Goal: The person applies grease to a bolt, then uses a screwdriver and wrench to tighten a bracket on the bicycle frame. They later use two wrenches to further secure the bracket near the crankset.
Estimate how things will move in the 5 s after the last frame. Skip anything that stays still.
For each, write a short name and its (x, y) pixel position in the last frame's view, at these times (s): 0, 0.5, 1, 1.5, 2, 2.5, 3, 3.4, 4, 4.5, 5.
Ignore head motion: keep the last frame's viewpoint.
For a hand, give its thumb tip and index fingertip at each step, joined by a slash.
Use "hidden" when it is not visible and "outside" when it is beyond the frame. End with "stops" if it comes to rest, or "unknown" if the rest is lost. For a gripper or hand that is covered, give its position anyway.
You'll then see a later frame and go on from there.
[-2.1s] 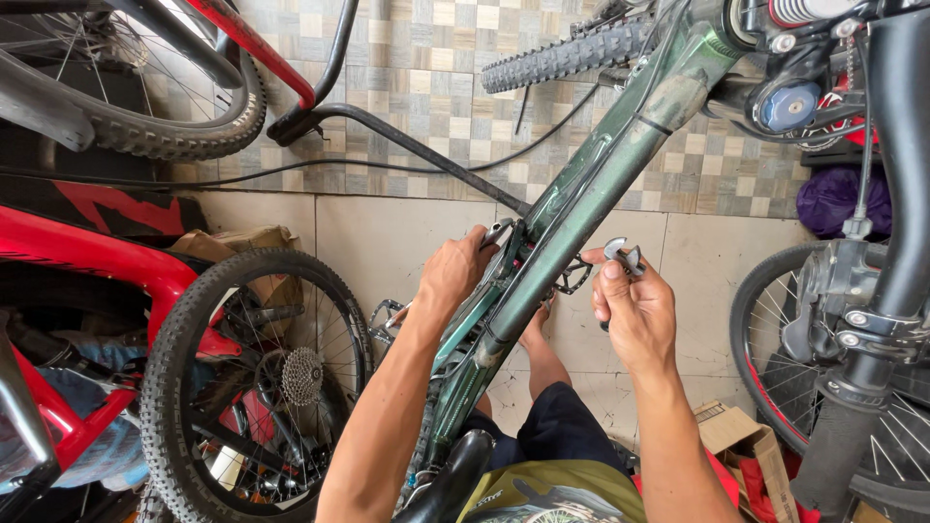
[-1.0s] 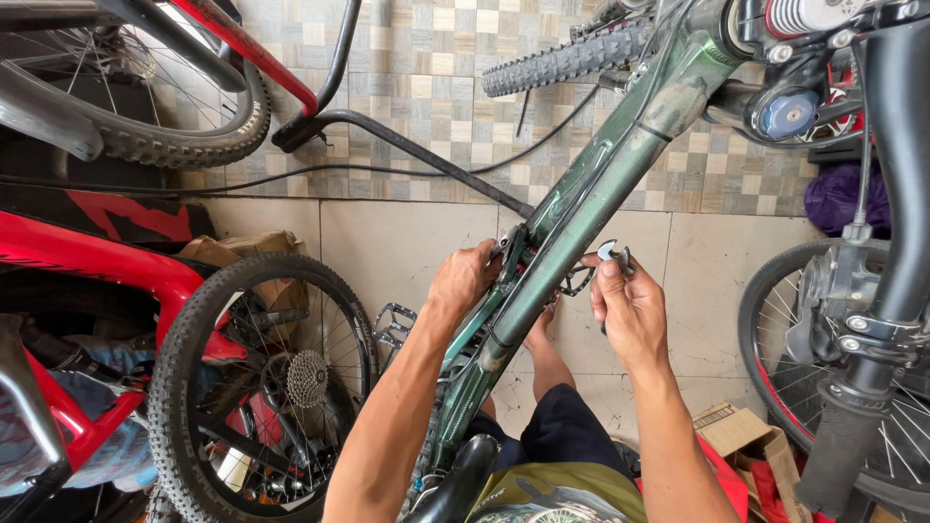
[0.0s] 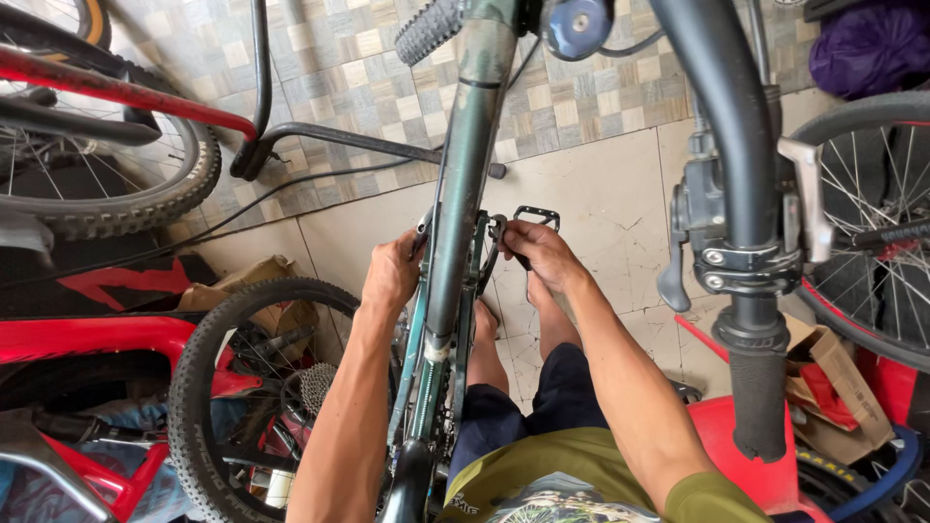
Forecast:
adjustable wrench with black handle: (509, 244) (502, 242) (496, 249) (495, 251) (489, 251) (485, 266) (478, 261) (482, 261) (480, 257) (502, 192) (486, 251)
right hand: (505, 234)/(495, 238) (499, 234)/(489, 238) (498, 241)/(488, 237) (499, 242)/(489, 237) (496, 246)/(487, 244) (489, 240)/(480, 251) (479, 269)/(482, 253) (477, 277)/(486, 248) (471, 270)/(480, 269) (509, 126)/(499, 136) (496, 237)/(479, 270)

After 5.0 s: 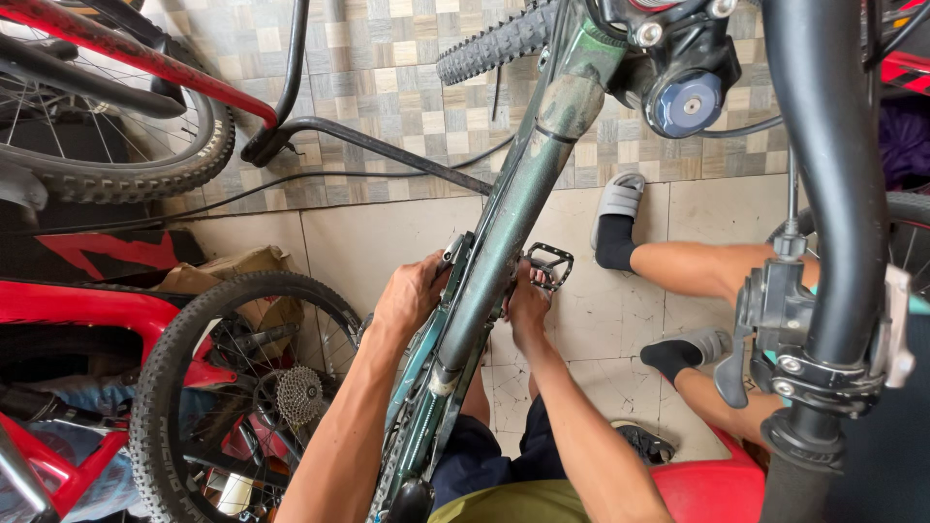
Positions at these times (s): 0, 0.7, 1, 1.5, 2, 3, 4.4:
adjustable wrench with black handle: (516, 276) (513, 273) (512, 276) (511, 296) (514, 296) (531, 238) (510, 271)
right hand: (527, 263)/(507, 295) (515, 270)/(498, 263) (514, 277)/(498, 270) (504, 302)/(510, 283) (502, 308)/(508, 310) (529, 193)/(522, 199) (512, 286)/(483, 284)

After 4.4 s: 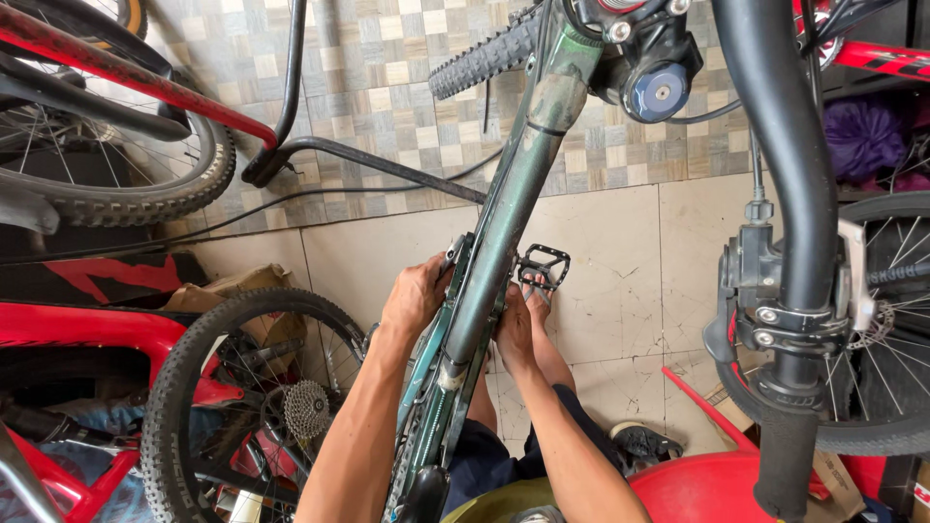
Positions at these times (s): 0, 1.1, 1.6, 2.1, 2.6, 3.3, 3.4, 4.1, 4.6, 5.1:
adjustable wrench with black handle: (513, 276) (533, 273) (543, 207) (526, 241) (526, 241) (535, 265) (527, 277) (499, 290) stops
right hand: (516, 291)/(487, 291) (528, 260)/(533, 274) (541, 157)/(535, 178) (513, 187)/(508, 207) (530, 193)/(518, 211) (550, 263)/(529, 273) (535, 278)/(517, 287) (507, 272)/(496, 275) (509, 269)/(489, 283) (510, 264)/(493, 291)

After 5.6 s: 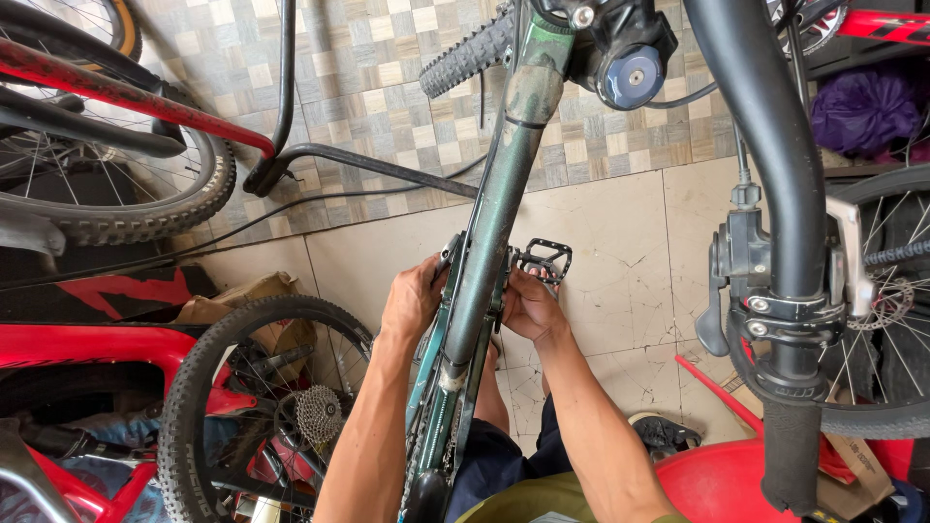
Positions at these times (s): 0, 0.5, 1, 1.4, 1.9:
right hand: (514, 270)/(498, 269) (513, 269)/(505, 278) (510, 281)/(489, 285) (511, 279)/(500, 302) (515, 281)/(505, 295)

